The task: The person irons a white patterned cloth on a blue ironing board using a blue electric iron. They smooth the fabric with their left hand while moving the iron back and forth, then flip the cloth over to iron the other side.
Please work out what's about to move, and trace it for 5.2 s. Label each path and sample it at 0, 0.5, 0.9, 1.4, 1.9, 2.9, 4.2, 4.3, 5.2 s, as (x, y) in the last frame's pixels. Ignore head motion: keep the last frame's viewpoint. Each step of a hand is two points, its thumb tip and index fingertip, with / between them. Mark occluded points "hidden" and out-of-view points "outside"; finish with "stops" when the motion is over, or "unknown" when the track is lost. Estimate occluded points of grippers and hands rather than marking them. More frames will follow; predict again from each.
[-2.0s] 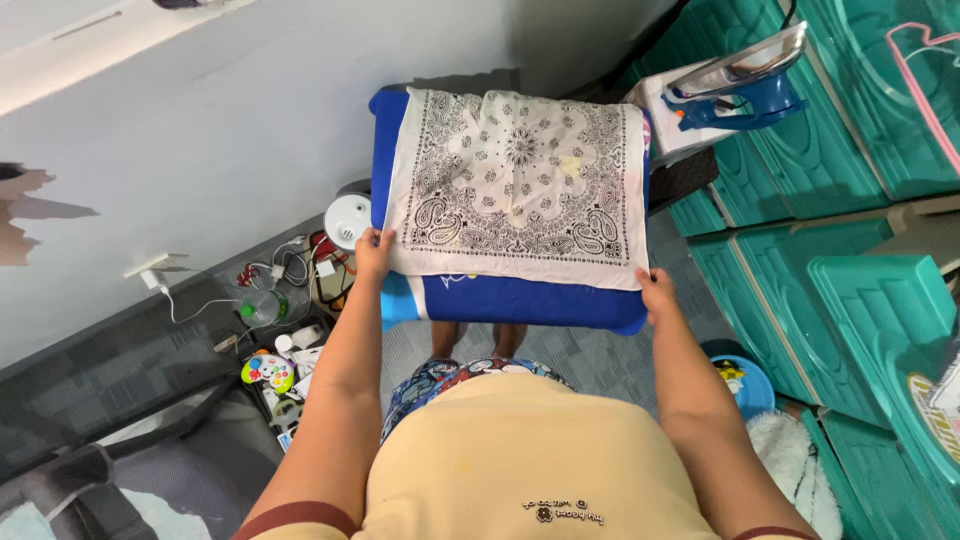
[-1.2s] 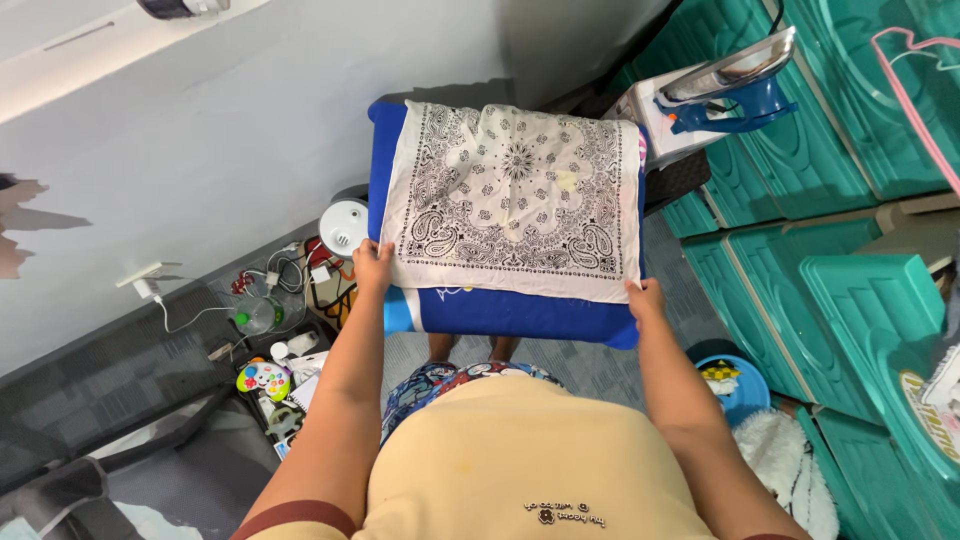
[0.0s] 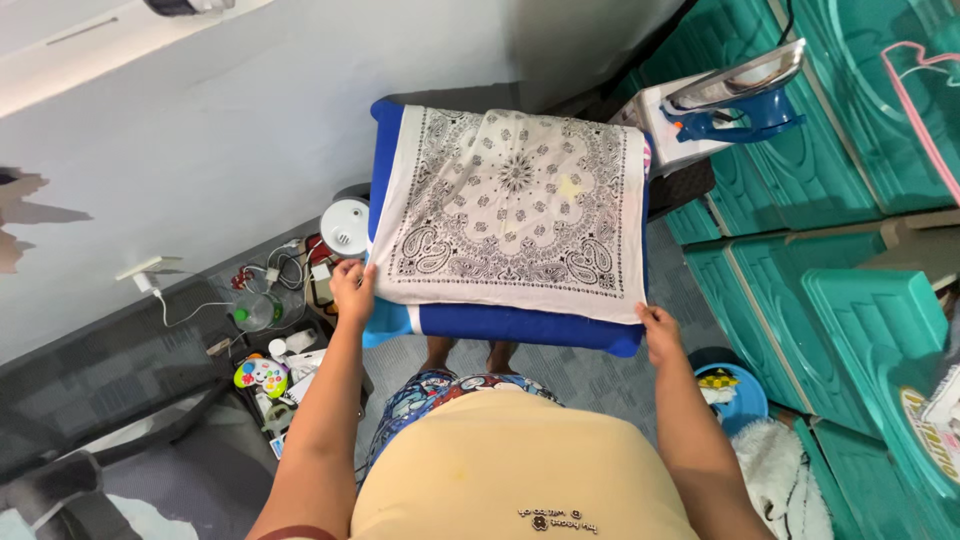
white paisley bandana: (514, 213) (511, 209) (517, 215) (505, 216) (502, 224) (520, 218) (508, 230) (506, 229) (496, 230)
blue electric iron: (737, 100) (737, 100) (737, 100) (737, 100) (715, 85) (535, 274) (509, 303) (504, 301) (492, 302)
left hand: (376, 263)/(369, 269) (391, 169)/(381, 168) (406, 129)/(400, 132) (378, 132)/(371, 134) (373, 198)/(368, 196) (398, 308)/(396, 296) (382, 315)/(378, 302) (382, 315)/(378, 302) (383, 267)/(363, 275)
right hand: (633, 296)/(633, 304) (639, 199)/(642, 195) (628, 161)/(633, 168) (673, 143)/(697, 144) (720, 98)/(743, 84) (527, 284)/(533, 265) (503, 312)/(505, 302) (500, 313)/(499, 297) (481, 316)/(485, 306)

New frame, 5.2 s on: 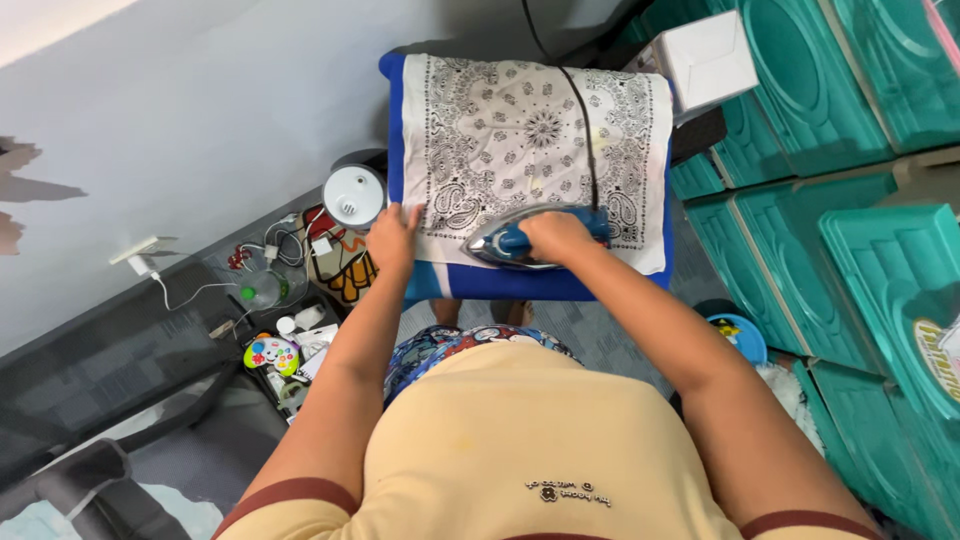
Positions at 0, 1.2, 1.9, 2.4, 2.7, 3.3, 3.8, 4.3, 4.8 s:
blue electric iron: (537, 237) (543, 235) (604, 241) (627, 240) (564, 233) (497, 230) (595, 234) (633, 232) (520, 222)
left hand: (421, 207)/(399, 217) (408, 206)/(397, 223) (401, 206)/(391, 222) (399, 207)/(389, 223) (401, 206)/(390, 217) (400, 203)/(387, 213) (404, 206)/(389, 217) (397, 210)/(391, 223) (407, 237)/(403, 241)
right hand: (527, 251)/(529, 242) (536, 244)/(536, 232) (598, 249)/(606, 235) (620, 250)/(629, 235) (557, 244)/(560, 232) (483, 248)/(489, 229) (583, 247)/(590, 231) (622, 244)/(631, 224) (510, 237)/(513, 218)

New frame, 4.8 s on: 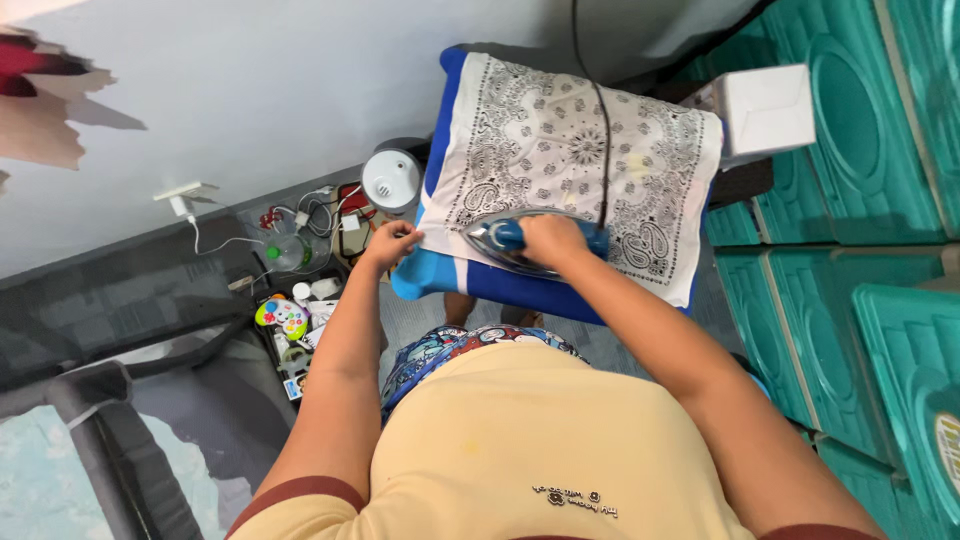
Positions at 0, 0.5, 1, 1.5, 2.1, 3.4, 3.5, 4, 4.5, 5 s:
blue electric iron: (534, 240) (503, 237) (508, 235) (511, 238) (619, 258) (591, 256) (592, 262) (595, 217) (541, 207) (488, 198)
left hand: (421, 235)/(416, 238) (422, 234)/(418, 236) (420, 234)/(415, 236) (419, 234)/(414, 236) (422, 234)/(424, 212) (484, 231)/(479, 203) (465, 209)/(454, 184) (452, 152)/(438, 148) (443, 146)/(435, 149) (394, 169)/(418, 186)
right hand: (522, 253)/(528, 235) (486, 248)/(496, 230) (490, 252)/(500, 232) (492, 254)/(504, 235) (602, 269)/(617, 253) (581, 269)/(586, 256) (581, 273)/(586, 263) (580, 209)/(603, 204) (518, 205)/(538, 191) (462, 206)/(480, 191)

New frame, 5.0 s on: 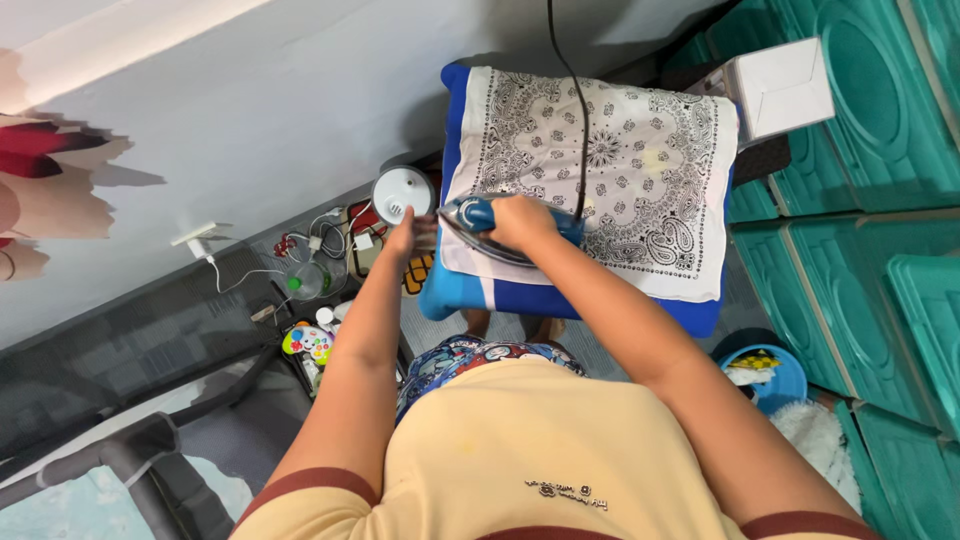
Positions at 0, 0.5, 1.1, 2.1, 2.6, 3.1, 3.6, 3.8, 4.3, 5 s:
blue electric iron: (509, 226) (509, 253) (576, 252) (644, 258) (704, 272) (659, 276) (612, 274) (593, 274) (542, 273) (654, 275)
left hand: (410, 204)/(435, 216) (403, 209)/(437, 224) (431, 210)/(434, 215) (425, 216)/(422, 224) (422, 223)/(418, 231) (427, 236)/(415, 240) (435, 235)/(428, 236) (442, 232)/(431, 232) (443, 233)/(436, 234) (434, 233)/(428, 236)
right hand: (483, 239)/(499, 220) (496, 273)/(501, 255) (554, 257)/(576, 240) (629, 255)/(658, 245) (694, 269)/(719, 265) (646, 289)/(657, 274) (602, 287)/(609, 275) (576, 290)/(588, 276) (533, 286)/(535, 274) (641, 285)/(654, 273)

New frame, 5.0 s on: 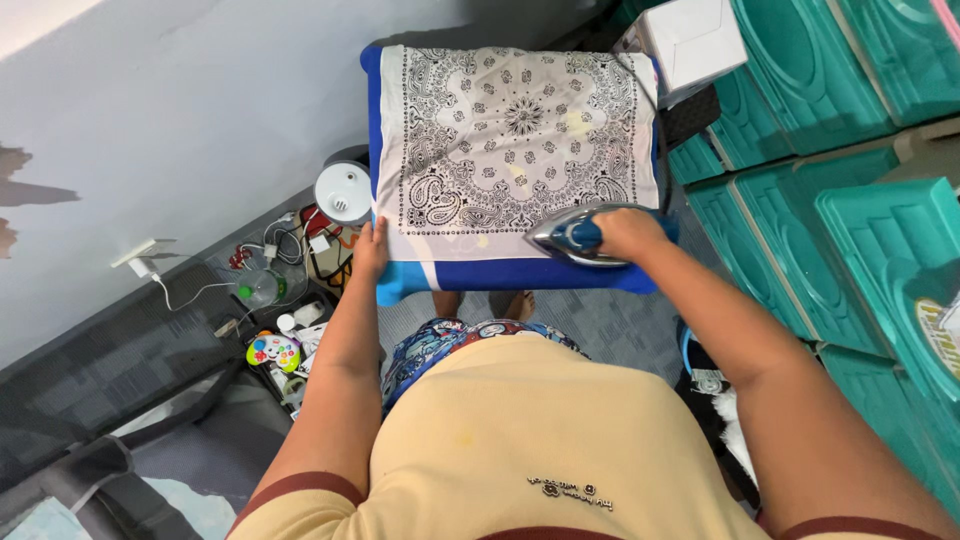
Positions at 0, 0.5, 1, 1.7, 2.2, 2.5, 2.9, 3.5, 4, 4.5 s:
white paisley bandana: (518, 152) (514, 152) (518, 153) (515, 153) (515, 149) (514, 147) (516, 150) (495, 149) (487, 141) (491, 135)
blue electric iron: (600, 235) (586, 234) (500, 243) (570, 236) (618, 227) (548, 222) (482, 200) (485, 215) (484, 196) (457, 173)
left hand: (380, 216)/(377, 221) (379, 215)/(378, 221) (383, 216)/(380, 218) (379, 215)/(378, 221) (377, 213)/(375, 219) (375, 214)/(377, 220) (380, 212)/(373, 218) (361, 148)/(357, 156) (367, 124)/(360, 137) (362, 121)/(359, 126)
right hand: (588, 246)/(600, 234) (576, 248)/(585, 237) (496, 256)/(495, 246) (558, 250)/(568, 235) (607, 239)/(626, 219) (537, 237)/(546, 219) (454, 202)/(479, 183) (472, 207)/(493, 198) (471, 185)/(501, 181) (442, 161)/(468, 155)

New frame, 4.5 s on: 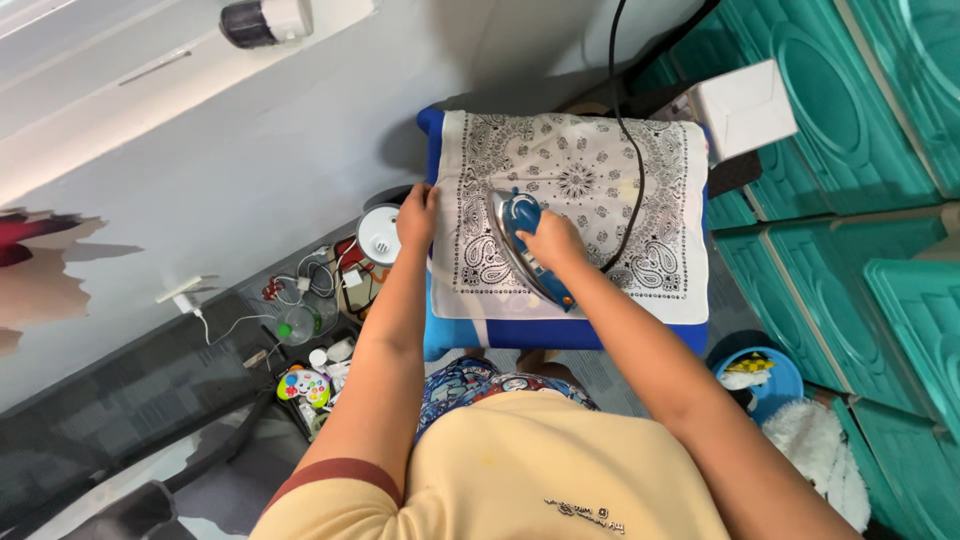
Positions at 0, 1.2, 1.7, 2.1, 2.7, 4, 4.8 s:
blue electric iron: (531, 246) (507, 255) (509, 210) (510, 231) (504, 196) (607, 195) (657, 228)
left hand: (436, 189)/(431, 192) (434, 261)/(438, 266) (454, 278)/(445, 278) (450, 278)/(441, 279) (445, 283)/(436, 281) (477, 223)/(457, 191) (455, 209)/(417, 188)
right hand: (518, 234)/(542, 228) (491, 262)/(501, 243) (496, 216)/(500, 189) (501, 243)/(500, 224) (489, 204)/(497, 178) (599, 198)/(618, 174) (649, 237)/(671, 211)

